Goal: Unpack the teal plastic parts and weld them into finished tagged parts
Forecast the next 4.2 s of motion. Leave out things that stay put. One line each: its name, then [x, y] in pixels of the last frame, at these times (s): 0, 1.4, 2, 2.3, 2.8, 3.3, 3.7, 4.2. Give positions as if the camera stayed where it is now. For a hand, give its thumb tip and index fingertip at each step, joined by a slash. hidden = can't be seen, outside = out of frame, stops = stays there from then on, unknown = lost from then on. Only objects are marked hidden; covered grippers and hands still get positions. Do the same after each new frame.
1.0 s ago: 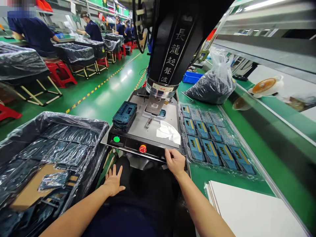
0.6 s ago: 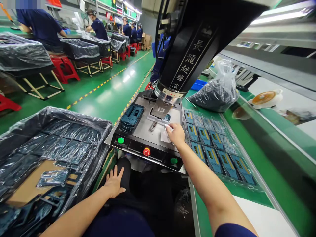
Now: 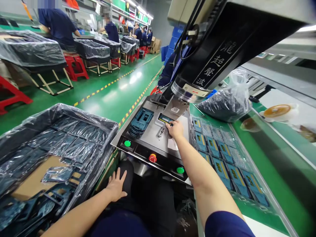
teal plastic housing: [166, 120] [155, 191] [150, 188] [149, 187] [148, 184] [174, 177] [248, 165] [244, 161]
left hand: [124, 194]/[125, 171] [152, 175]/[148, 172] [149, 180]/[143, 169] [146, 176]/[143, 166] [142, 166]/[139, 164] [142, 167]/[141, 164] [138, 171]/[137, 167] [140, 171]/[138, 167]
right hand: [167, 123]/[169, 123] [156, 182]/[155, 182] [154, 182]/[151, 181] [154, 181]/[148, 178] [153, 187]/[151, 175] [180, 195]/[181, 175] [244, 170]/[256, 171] [239, 164]/[254, 167]

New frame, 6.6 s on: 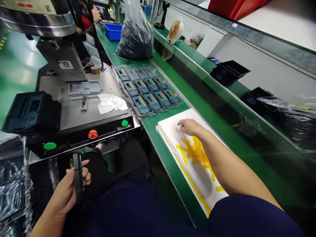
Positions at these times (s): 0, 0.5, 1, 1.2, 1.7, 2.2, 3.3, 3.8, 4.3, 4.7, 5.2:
teal plastic housing: hidden [93, 173] [103, 169] [100, 168] [102, 163] [104, 158] [95, 144] [93, 89] [87, 87] [85, 88] [83, 88]
yellow plastic strip: hidden hidden [136, 129] [113, 142] [98, 157] [98, 158] [89, 149] [90, 93] [85, 90] [83, 91] [79, 91]
right hand: [182, 131]/[178, 128] [186, 138]/[182, 132] [140, 125]/[143, 122] [119, 134]/[122, 132] [107, 160]/[105, 160] [105, 169]/[103, 168] [109, 151]/[99, 135] [102, 95]/[97, 85] [92, 90]/[89, 85] [90, 89]/[89, 87] [84, 92]/[86, 94]

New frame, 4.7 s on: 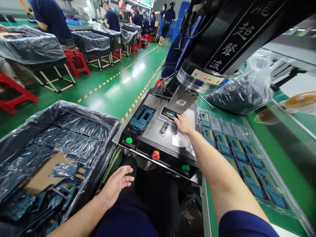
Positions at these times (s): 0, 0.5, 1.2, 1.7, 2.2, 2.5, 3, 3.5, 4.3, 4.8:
teal plastic housing: [171, 115] [171, 115] [177, 117] [177, 117] [177, 117] [177, 117] [177, 117] [177, 116] [172, 116] [157, 162]
yellow plastic strip: [168, 116] [167, 116] [169, 117] [169, 117] hidden hidden hidden hidden [169, 118] [159, 163]
left hand: [127, 167]/[129, 168] [126, 170]/[129, 169] [134, 165]/[131, 150] [140, 161]/[136, 145] [138, 173]/[136, 163] [137, 183]/[133, 170] [137, 182]/[135, 170] [126, 179]/[126, 168] [124, 181]/[124, 168] [137, 166]/[135, 155]
right hand: [175, 118]/[174, 115] [171, 119]/[169, 119] [175, 153]/[175, 160] [184, 169]/[180, 170] [185, 169]/[180, 169] [185, 169]/[180, 169] [186, 146]/[184, 146] [174, 118]/[177, 118] [176, 119]/[178, 122] [170, 164]/[170, 171]

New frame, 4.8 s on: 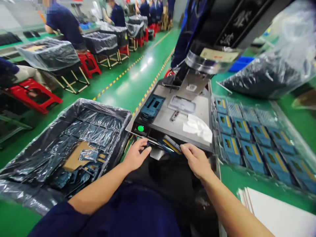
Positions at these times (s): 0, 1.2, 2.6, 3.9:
teal plastic housing: [169, 145] [163, 169] [251, 135] [241, 108]
yellow plastic strip: [171, 146] [160, 165] hidden hidden
left hand: [150, 148]/[148, 140] [165, 171]/[154, 149] [154, 156]/[154, 154] [156, 152]/[151, 152]
right hand: [181, 145]/[182, 153] [168, 164]/[163, 164] [250, 148]/[265, 143] [242, 112]/[249, 113]

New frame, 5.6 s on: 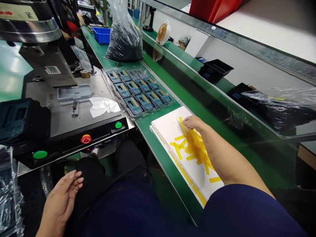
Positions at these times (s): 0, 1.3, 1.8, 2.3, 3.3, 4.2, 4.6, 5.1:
teal plastic housing: [12, 118] [12, 118] outside [61, 177] [94, 166] [88, 165] [78, 166] [81, 110]
yellow plastic strip: [182, 125] hidden [120, 124] [108, 134] [88, 157] [88, 162] [80, 166] [86, 114]
left hand: [76, 174]/[76, 172] [9, 128]/outside [15, 122]/outside [66, 169]/[63, 165] [90, 160]/[96, 155] [93, 161]/[97, 157] [86, 162]/[89, 156] [76, 166]/[81, 160]

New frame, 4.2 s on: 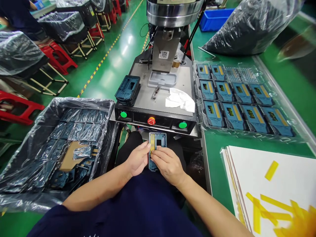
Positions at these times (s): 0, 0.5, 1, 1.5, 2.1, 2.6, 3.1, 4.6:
teal plastic housing: [157, 149] [151, 144] [169, 97] [163, 85] [157, 75] [159, 73] [171, 64] [171, 64]
yellow plastic strip: [153, 144] [146, 142] [166, 102] [161, 90] [157, 80] [156, 79] [159, 78] hidden
left hand: [154, 144]/[157, 143] [148, 141]/[151, 137] [141, 138]/[143, 136] [128, 132]/[130, 133] [131, 131]/[132, 133] [130, 137]/[130, 135] [135, 128]/[131, 118] [140, 146]/[137, 138]
right hand: [153, 158]/[147, 156] [151, 162]/[159, 140] [178, 112]/[178, 93] unknown

